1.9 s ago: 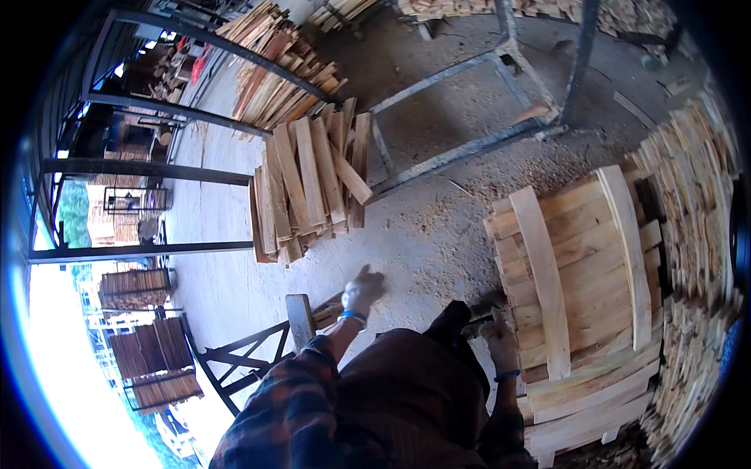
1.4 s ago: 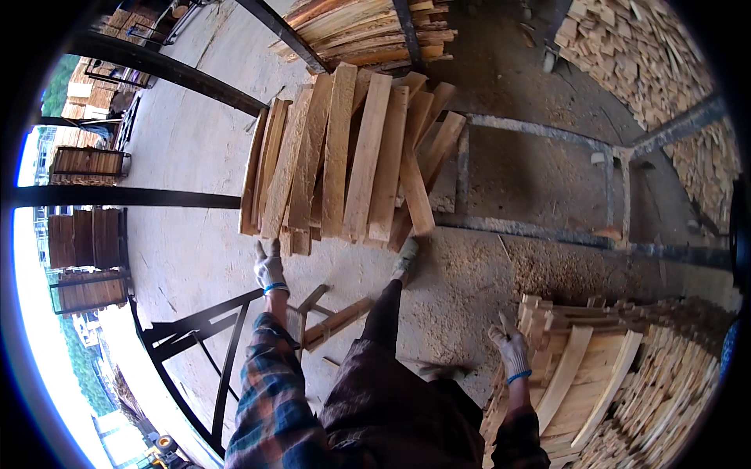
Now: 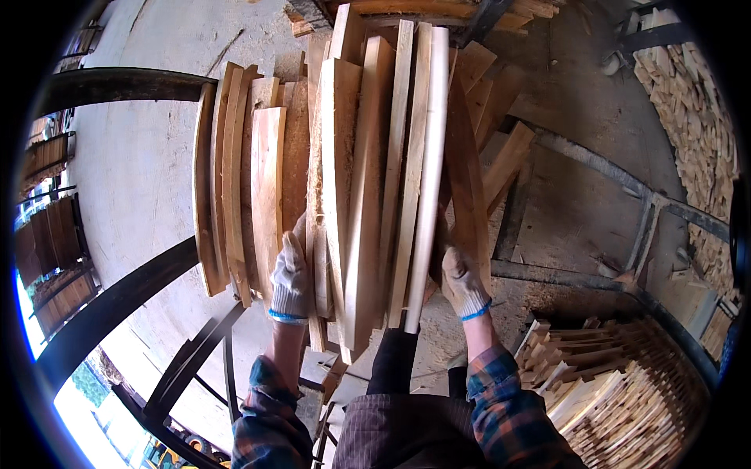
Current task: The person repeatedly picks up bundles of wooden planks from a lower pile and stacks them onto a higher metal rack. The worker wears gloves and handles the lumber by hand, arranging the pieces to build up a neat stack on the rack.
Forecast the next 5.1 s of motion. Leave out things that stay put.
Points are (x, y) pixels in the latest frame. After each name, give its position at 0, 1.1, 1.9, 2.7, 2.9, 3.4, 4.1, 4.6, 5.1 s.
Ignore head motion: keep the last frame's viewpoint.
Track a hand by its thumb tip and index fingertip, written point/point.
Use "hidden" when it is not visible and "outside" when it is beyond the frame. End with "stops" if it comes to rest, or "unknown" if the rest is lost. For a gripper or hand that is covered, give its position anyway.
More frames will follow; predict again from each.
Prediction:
bundle of wooden planks: (373, 188) (380, 179) (431, 245) (573, 407) (561, 410) (567, 404) (576, 394) (577, 382) (576, 389)
dark reddish bark-edged plank: hidden hidden hidden (570, 444) (554, 439) (556, 441) (557, 443) outside (495, 462)
left hand: (300, 228)/(309, 214) (302, 205)/(311, 202) (368, 286)/(384, 286) (580, 417)/(567, 404) (570, 414)/(576, 397) (588, 420)/(588, 402) (567, 432)/(593, 421) (574, 428)/(597, 417) (576, 430)/(596, 417)
right hand: (452, 239)/(441, 236) (449, 221)/(448, 216) (489, 284)/(480, 272) (542, 454)/(540, 440) (550, 442)/(540, 434) (562, 435)/(550, 436) (551, 438)/(554, 438) outside/(481, 466) (505, 457)/(509, 453)

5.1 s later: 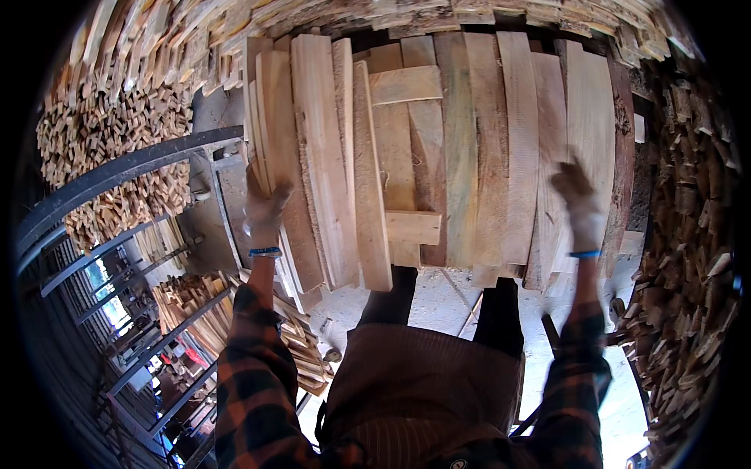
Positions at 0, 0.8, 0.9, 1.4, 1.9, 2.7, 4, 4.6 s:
bundle of wooden planks: (311, 164) (295, 162) (296, 164) (292, 163) (327, 150) (311, 143) (283, 167) (296, 154)
narrow pale plank: (371, 176) (392, 178) (389, 173) (353, 153) (480, 171) (640, 176) (646, 157) (646, 157)
pinkish plank with bark edge: hidden (353, 138) (353, 138) (353, 138) (353, 138) (353, 138) (372, 153) (425, 175)
right hand: (559, 180)/(568, 155) (395, 183)/(424, 158) (398, 177)/(421, 150) (342, 172)/(385, 132) (479, 195)/(492, 154) (645, 189)/(651, 179) (346, 170)/(384, 126) (403, 221)/(443, 170)

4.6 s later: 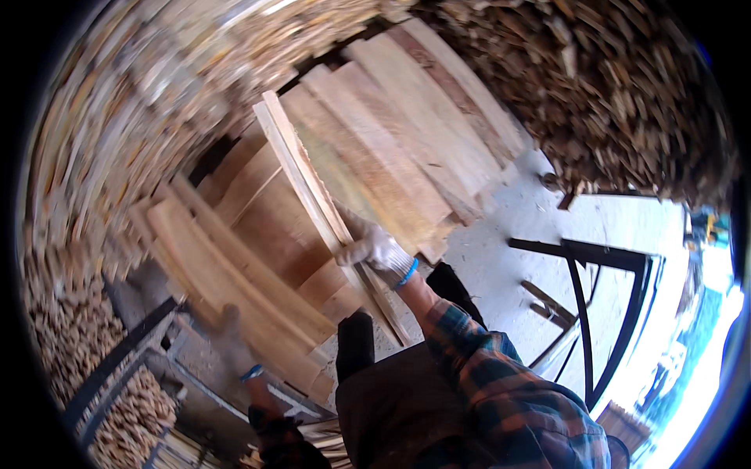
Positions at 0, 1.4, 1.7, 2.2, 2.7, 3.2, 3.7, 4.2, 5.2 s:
bundle of wooden planks: (229, 281) (227, 292) (230, 291) (231, 288) (234, 291) (228, 287) (230, 304) (226, 287) (223, 282)
pinkish plank with bark edge: (329, 217) (492, 223) (448, 185) stops
plank with dark knot hole: hidden (257, 265) (257, 265) (257, 265) (257, 265) (255, 244) (240, 268) (278, 232) (397, 102)
left hand: (229, 309)/(199, 307) (226, 308)/(197, 306) (226, 309)/(199, 308) (232, 310)/(200, 308) (233, 311)/(203, 311) (227, 307)/(210, 295) (227, 321)/(225, 306) (246, 298)/(207, 312) (256, 294)/(208, 310)
right hand: (341, 255)/(337, 201) (494, 219)/(493, 212) (492, 205)/(476, 161) (475, 182)/(444, 162) (472, 180)/(447, 166) (266, 268)/(271, 242) (264, 283)/(274, 250) (307, 255)/(307, 220) (416, 107)/(390, 84)

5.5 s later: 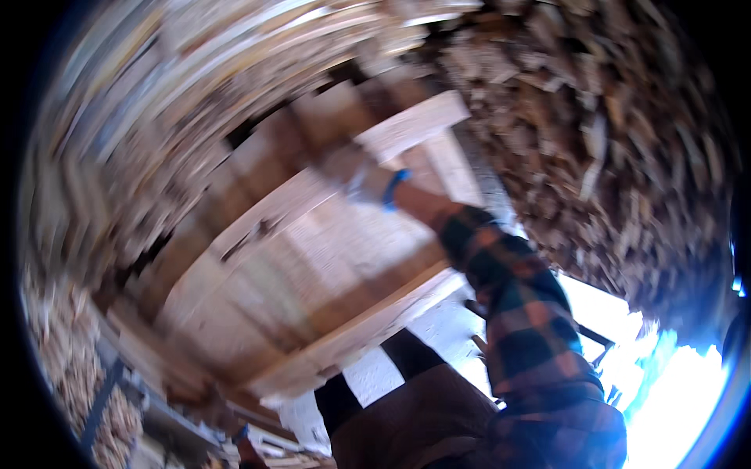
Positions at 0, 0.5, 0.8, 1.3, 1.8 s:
bundle of wooden planks: (170, 363) (171, 362) (179, 390) (186, 382) (185, 395)
plank with dark knot hole: (334, 174) (337, 171) (295, 196) stops
left hand: (200, 380)/(165, 395) (205, 379)/(168, 387) (195, 416)/(167, 393) (197, 415)/(179, 385) (193, 421)/(178, 398)
right hand: (337, 179)/(335, 174) (350, 185)/(335, 155) (227, 353)/(219, 316) (190, 377)/(188, 342) (190, 403)/(191, 365)

